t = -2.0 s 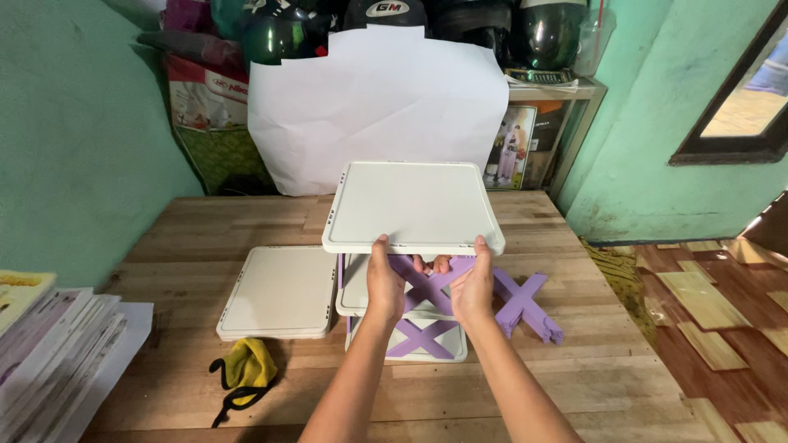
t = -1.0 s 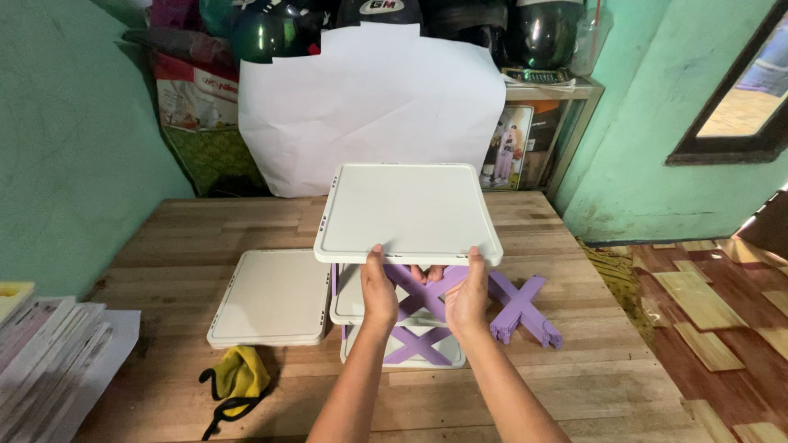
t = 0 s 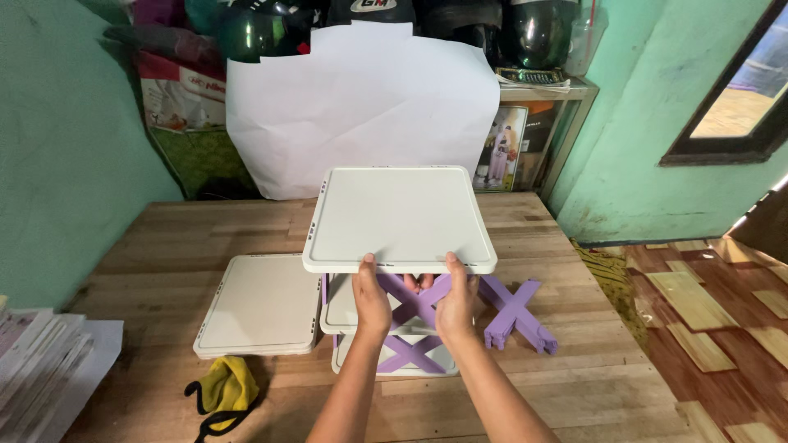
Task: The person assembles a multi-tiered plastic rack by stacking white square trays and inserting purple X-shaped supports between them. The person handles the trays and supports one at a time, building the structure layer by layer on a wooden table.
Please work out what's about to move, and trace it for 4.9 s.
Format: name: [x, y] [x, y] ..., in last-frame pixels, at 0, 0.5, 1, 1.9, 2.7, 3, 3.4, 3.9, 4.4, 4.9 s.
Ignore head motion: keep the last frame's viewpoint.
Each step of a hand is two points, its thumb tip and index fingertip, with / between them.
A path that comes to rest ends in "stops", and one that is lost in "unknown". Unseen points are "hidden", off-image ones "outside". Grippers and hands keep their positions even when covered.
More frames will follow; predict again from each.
purple X-shaped support: [513, 306] [513, 306] [513, 306] [533, 300] [565, 263] [580, 260] [561, 265] [531, 272] [525, 277] [388, 217]
left hand: [365, 257]/[387, 272] [364, 253]/[396, 265] [366, 250]/[407, 269] [364, 262]/[406, 271] [396, 307]/[399, 298] [422, 308]/[427, 307] [485, 320]/[474, 297] [467, 311]/[462, 307] [475, 321]/[469, 319] [379, 275]/[384, 272]
right hand: [451, 255]/[441, 264] [464, 262]/[443, 256] [538, 322]/[541, 317] [536, 326]/[550, 318] [554, 299]/[555, 283] [562, 300]/[568, 279] [546, 305]/[552, 281] [531, 309]/[537, 284] [532, 308]/[535, 285] [436, 316]/[453, 278]

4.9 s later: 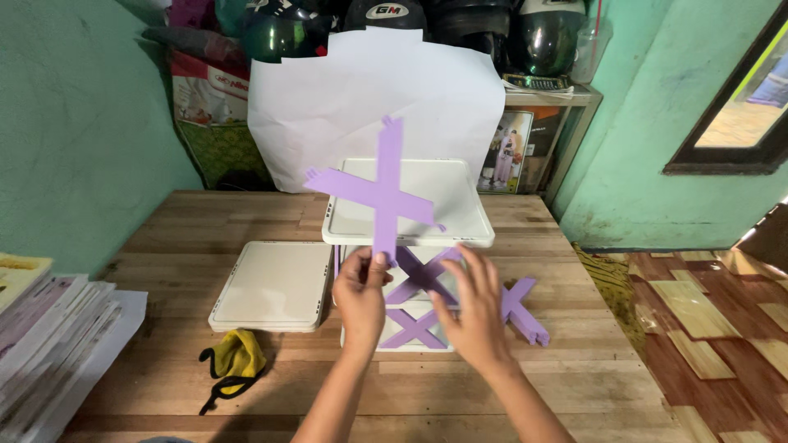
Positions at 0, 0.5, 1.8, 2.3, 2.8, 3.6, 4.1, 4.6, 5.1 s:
purple X-shaped support: [387, 197] [301, 198] [312, 197] [313, 195] [324, 195] [367, 186] [405, 200] stops
left hand: [380, 254]/[385, 252] [314, 251]/[318, 249] [315, 254]/[320, 251] [316, 250]/[320, 246] [324, 250]/[328, 244] [350, 245]/[348, 238] [371, 238]/[366, 237] stops
right hand: [430, 292]/[446, 259] [388, 262]/[373, 232] [388, 249]/[374, 228] [432, 247]/[405, 236] [443, 246]/[434, 232] [473, 250]/[454, 244] [436, 236]/[432, 227] [428, 238]/[427, 228] [427, 238]/[429, 235]

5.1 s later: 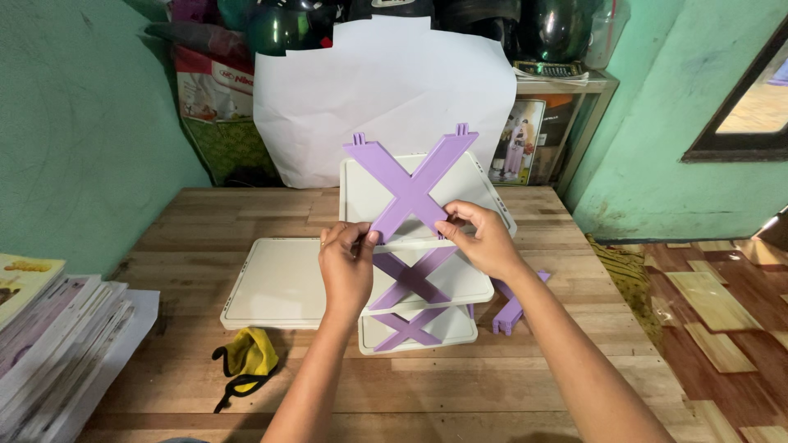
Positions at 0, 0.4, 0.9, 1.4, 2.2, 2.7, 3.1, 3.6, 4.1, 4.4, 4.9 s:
purple X-shaped support: [411, 192] [415, 194] [413, 193] [414, 193] [418, 195] [415, 193] [417, 194] [415, 191] [412, 193] [403, 189] [355, 167]
left hand: [377, 232]/[372, 230] [372, 233]/[373, 226] [361, 242]/[365, 232] [365, 255]/[367, 234] [376, 257]/[367, 237] [397, 259]/[373, 221] [396, 258]/[370, 223] [394, 257]/[366, 227] [397, 258]/[366, 225] [387, 250]/[359, 218] [347, 216]/[314, 194]
right hand: [437, 226]/[439, 223] [437, 227]/[441, 227] [437, 225]/[444, 224] [438, 225]/[445, 225] [413, 201]/[415, 192] [412, 200]/[416, 196] [412, 201]/[414, 198] [411, 200]/[413, 193] [493, 211]/[496, 185] [493, 219]/[484, 200] [460, 265]/[453, 234]

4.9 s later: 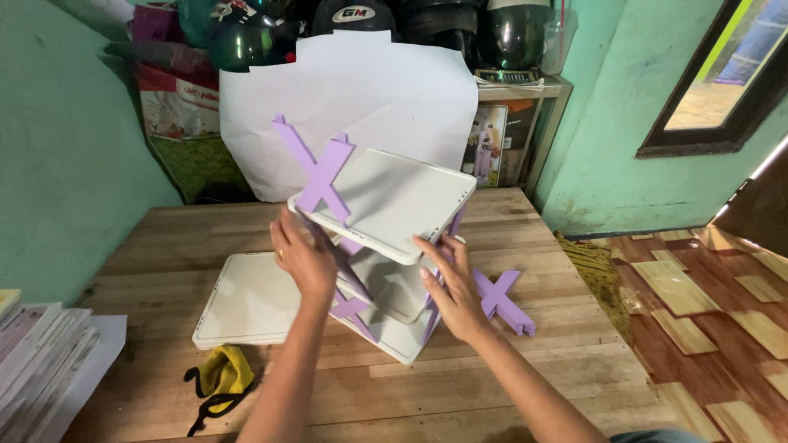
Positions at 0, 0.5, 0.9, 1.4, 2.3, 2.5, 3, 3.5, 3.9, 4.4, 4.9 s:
purple X-shaped support: [320, 178] [313, 174] [298, 171] [298, 145] [315, 133] stops
purple X-shaped support: [496, 295] [496, 295] [495, 297] [503, 287] [482, 157] [419, 160] [391, 185] stops
left hand: [316, 226]/[282, 207] [417, 249]/[389, 241] [367, 254]/[366, 241] [316, 235]/[324, 238] [332, 212]/[338, 198] [347, 220]/[346, 200] [346, 225]/[348, 214] [348, 226]/[347, 217] stops
right hand: [425, 267]/[418, 238] [507, 287]/[506, 278] [513, 323]/[523, 316] [516, 316]/[522, 308] [484, 208]/[491, 199] [433, 210]/[440, 198] [416, 219]/[416, 211] [418, 216]/[415, 214] [416, 215]/[421, 215] stops

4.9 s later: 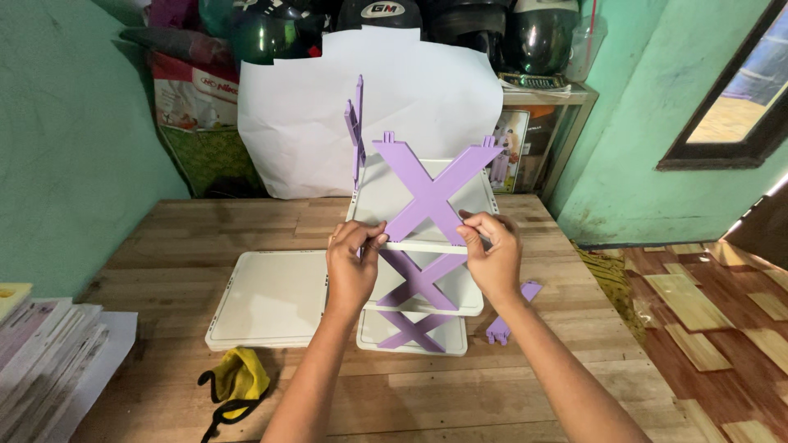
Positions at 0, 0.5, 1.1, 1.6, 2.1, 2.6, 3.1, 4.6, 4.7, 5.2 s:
left hand: [387, 234]/[385, 225] [395, 245]/[383, 220] [405, 273]/[379, 217] [388, 268]/[380, 217] [387, 265]/[380, 217] [384, 259]/[379, 226] [384, 260]/[378, 224] [413, 253]/[390, 219] [398, 238]/[389, 221] [395, 223]/[390, 220]
right hand: [459, 227]/[467, 224] [441, 238]/[463, 208] [407, 277]/[397, 206] [397, 274]/[397, 207] [394, 273]/[396, 210] [394, 270]/[394, 215] [389, 278]/[386, 220] [419, 251]/[461, 202] [427, 252]/[473, 210] [406, 234]/[403, 246]

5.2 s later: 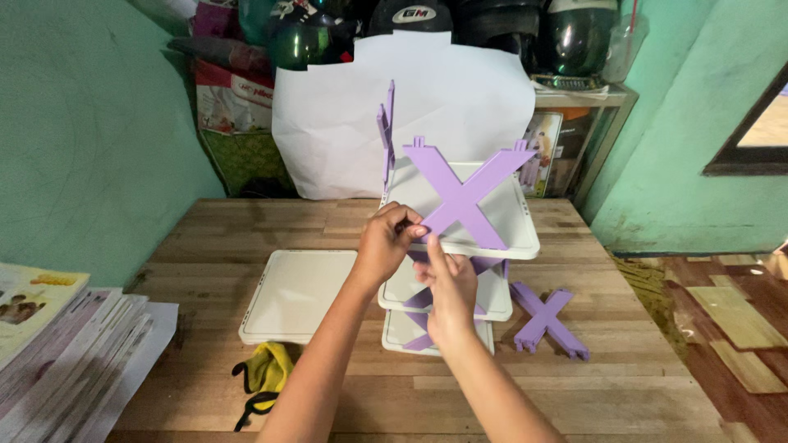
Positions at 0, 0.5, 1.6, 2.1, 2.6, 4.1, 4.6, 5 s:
white and purple tiered rack: [452, 255] [452, 255] [449, 251] [453, 256] [451, 252] [465, 252] [457, 264] [473, 263]
purple X-shaped support: [388, 135] [388, 135] [388, 135] [388, 135] [388, 135] [434, 124] [452, 132] [473, 134]
purple X-shaped support: [461, 201] [462, 202] [453, 195] [459, 200] [458, 200] [403, 179] [372, 174] [385, 162]
left hand: [423, 228]/[418, 225] [422, 232]/[422, 226] [429, 230]/[419, 221] [493, 211]/[450, 199] [489, 215]/[452, 199] [421, 200]/[396, 164] [381, 192]/[371, 150] [410, 208]/[391, 176]
right hand: [434, 239]/[431, 250] [427, 215]/[432, 229] [495, 248]/[488, 259] [509, 225]/[481, 232] [502, 232]/[488, 228] [577, 326]/[574, 319] [561, 352]/[577, 338] [568, 351]/[577, 341]

